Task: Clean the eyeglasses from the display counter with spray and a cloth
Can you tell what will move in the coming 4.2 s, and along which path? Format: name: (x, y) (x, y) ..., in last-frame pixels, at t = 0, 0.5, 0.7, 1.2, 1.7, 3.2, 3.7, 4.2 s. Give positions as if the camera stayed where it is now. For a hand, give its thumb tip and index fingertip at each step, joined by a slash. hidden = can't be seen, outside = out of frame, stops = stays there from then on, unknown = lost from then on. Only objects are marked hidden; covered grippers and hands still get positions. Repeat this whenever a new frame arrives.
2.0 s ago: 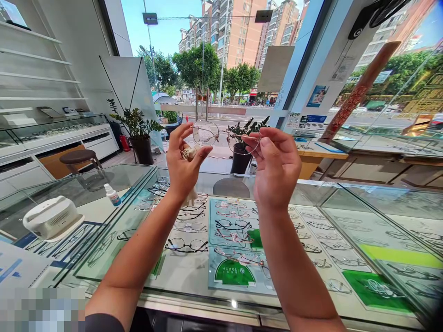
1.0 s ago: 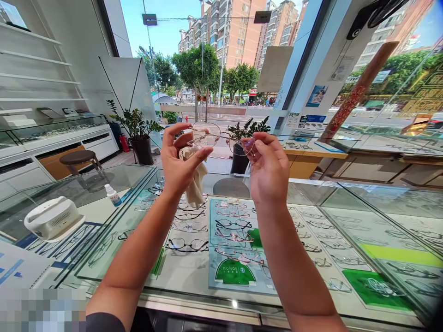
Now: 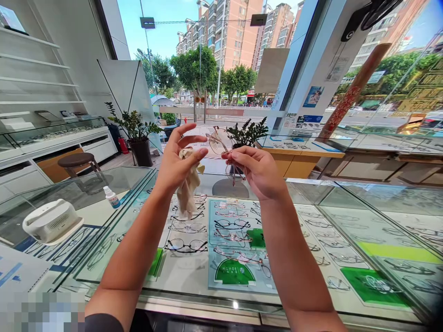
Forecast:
thin metal-framed eyeglasses: (220, 146) (210, 143) (206, 143) (162, 190) (157, 209) (169, 189) (235, 157) (225, 157)
beige cleaning cloth: (188, 184) (192, 198) (184, 200) (109, 220) hidden (137, 212) (208, 211) (192, 204)
left hand: (210, 151)/(200, 128) (225, 156)/(218, 160) (218, 155)/(210, 160) (151, 192)/(150, 195) (141, 217)/(142, 219) (167, 181)/(163, 184) (235, 160)/(227, 166) (227, 161)/(222, 167)
right hand: (230, 153)/(229, 156) (217, 158)/(210, 155) (212, 166)/(204, 158) (217, 181)/(221, 185) (217, 186)/(219, 192) (226, 190)/(226, 194) (240, 166)/(240, 175) (230, 165)/(231, 172)

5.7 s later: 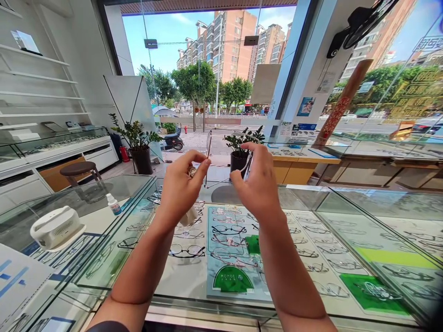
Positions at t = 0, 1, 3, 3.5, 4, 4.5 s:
thin metal-framed eyeglasses: (210, 155) (209, 159) (216, 195) (214, 195) (203, 205) (200, 209)
beige cleaning cloth: (189, 205) (187, 229) (178, 268) stops
small spray bottle: (113, 205) (113, 205) (120, 193) (184, 203) (187, 207) (187, 211)
left hand: (210, 162)/(208, 166) (207, 173)/(206, 175) (137, 181)/(133, 192) (171, 181)/(188, 201) (186, 192)/(191, 211) (194, 196)/(192, 210)
right hand: (239, 169)/(239, 149) (204, 186)/(200, 168) (209, 200)/(205, 199) (211, 200)/(207, 203) (202, 208)/(198, 216) (198, 213)/(194, 222)

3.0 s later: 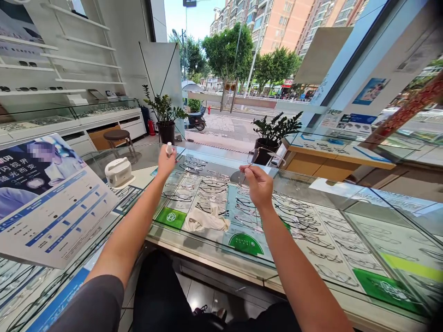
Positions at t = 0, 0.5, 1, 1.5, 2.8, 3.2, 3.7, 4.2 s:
thin metal-framed eyeglasses: (253, 167) (250, 167) (239, 173) (236, 176) (249, 172) (247, 173) stops
small spray bottle: (170, 151) (225, 166) (225, 171) (225, 175) (155, 158) (140, 170) (143, 171) (146, 173)
left hand: (182, 145)/(176, 154) (215, 147)/(225, 168) (225, 159)/(225, 177) (231, 165)/(226, 178) (161, 163)/(158, 159) (147, 174)/(142, 170) (149, 174)/(141, 169) (167, 183)/(161, 174)
right hand: (246, 169)/(240, 169) (247, 170)/(240, 174) (239, 175)/(232, 182) (235, 179)/(228, 186) (248, 170)/(241, 173) (244, 172)/(238, 176) stops

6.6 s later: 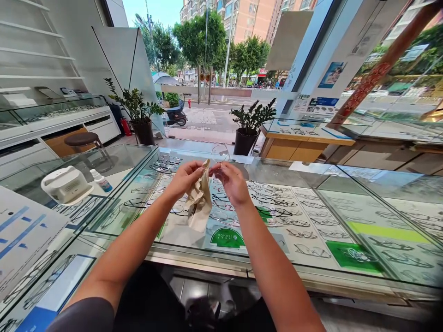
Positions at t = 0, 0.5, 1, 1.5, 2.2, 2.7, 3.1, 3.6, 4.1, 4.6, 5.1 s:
thin metal-framed eyeglasses: (219, 160) (220, 161) (218, 160) (217, 161) (216, 161) (216, 161) (212, 161) (212, 159) (214, 159) (202, 163) (201, 164)
beige cleaning cloth: (199, 196) (199, 197) (201, 199) (203, 197) (205, 193) (204, 190) (203, 190) (206, 191) (204, 187) (197, 180) (199, 181)
left hand: (207, 169)/(204, 169) (209, 169)/(203, 170) (212, 173)/(193, 176) (211, 173)/(207, 182) (213, 174)/(213, 177) (215, 180)/(214, 177) (216, 182)/(214, 179) (215, 178)/(213, 181) (206, 165)/(202, 179) (186, 151)/(194, 167) (207, 172)/(203, 168)
right hand: (221, 165)/(213, 170) (218, 165)/(212, 167) (217, 166)/(208, 170) (215, 166)/(206, 170) (212, 169)/(205, 171) (215, 166)/(209, 169) (212, 169)/(207, 170) (214, 166)/(213, 169) (215, 165)/(214, 168) (203, 173)/(202, 177) (202, 177)/(203, 180)

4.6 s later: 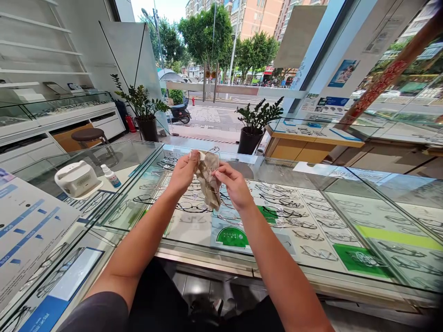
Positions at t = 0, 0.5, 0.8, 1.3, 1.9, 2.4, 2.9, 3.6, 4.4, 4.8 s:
thin metal-framed eyeglasses: (213, 161) (212, 162) (212, 162) (213, 162) (211, 164) (210, 164) (225, 157) (222, 172) (251, 92) (250, 101)
beige cleaning cloth: (208, 178) (210, 180) (211, 180) (212, 180) (208, 182) (211, 184) (200, 186) (194, 163) (178, 102) (196, 106)
left hand: (199, 149)/(204, 165) (219, 171)/(214, 166) (217, 168)/(215, 165) (220, 171)/(215, 165) (210, 157)/(207, 168) (215, 164)/(209, 169) (197, 148)/(198, 152) (222, 181)/(217, 154) (241, 109)/(200, 77) (235, 120)/(213, 88)
right hand: (215, 171)/(212, 175) (213, 175)/(213, 178) (215, 173)/(217, 179) (214, 174)/(214, 179) (211, 176)/(214, 181) (210, 178)/(209, 181) (229, 166)/(227, 170) (227, 174)/(226, 180) (266, 131)/(297, 79) (275, 116)/(289, 83)

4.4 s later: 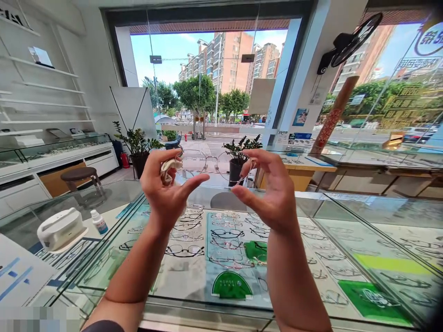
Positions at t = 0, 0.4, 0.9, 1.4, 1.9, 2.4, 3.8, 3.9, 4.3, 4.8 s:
beige cleaning cloth: (168, 171) (182, 166) (183, 168) (188, 168) (190, 169) (182, 170) (192, 170) (192, 170) (193, 170) (187, 168)
left hand: (210, 173)/(183, 153) (211, 174)/(194, 153) (213, 174)/(198, 157) (215, 179)/(202, 158) (216, 180)/(203, 159) (207, 174)/(196, 157) (216, 171)/(200, 154) (216, 170)/(201, 154) (216, 170)/(202, 153) (210, 166)/(200, 153)
right hand: (230, 186)/(243, 155) (237, 173)/(243, 152) (239, 174)/(241, 154) (241, 174)/(239, 155) (241, 174)/(239, 154) (238, 173)/(240, 153) (241, 171)/(240, 152) (241, 171)/(239, 152) (242, 171)/(241, 153) (239, 168)/(242, 151)

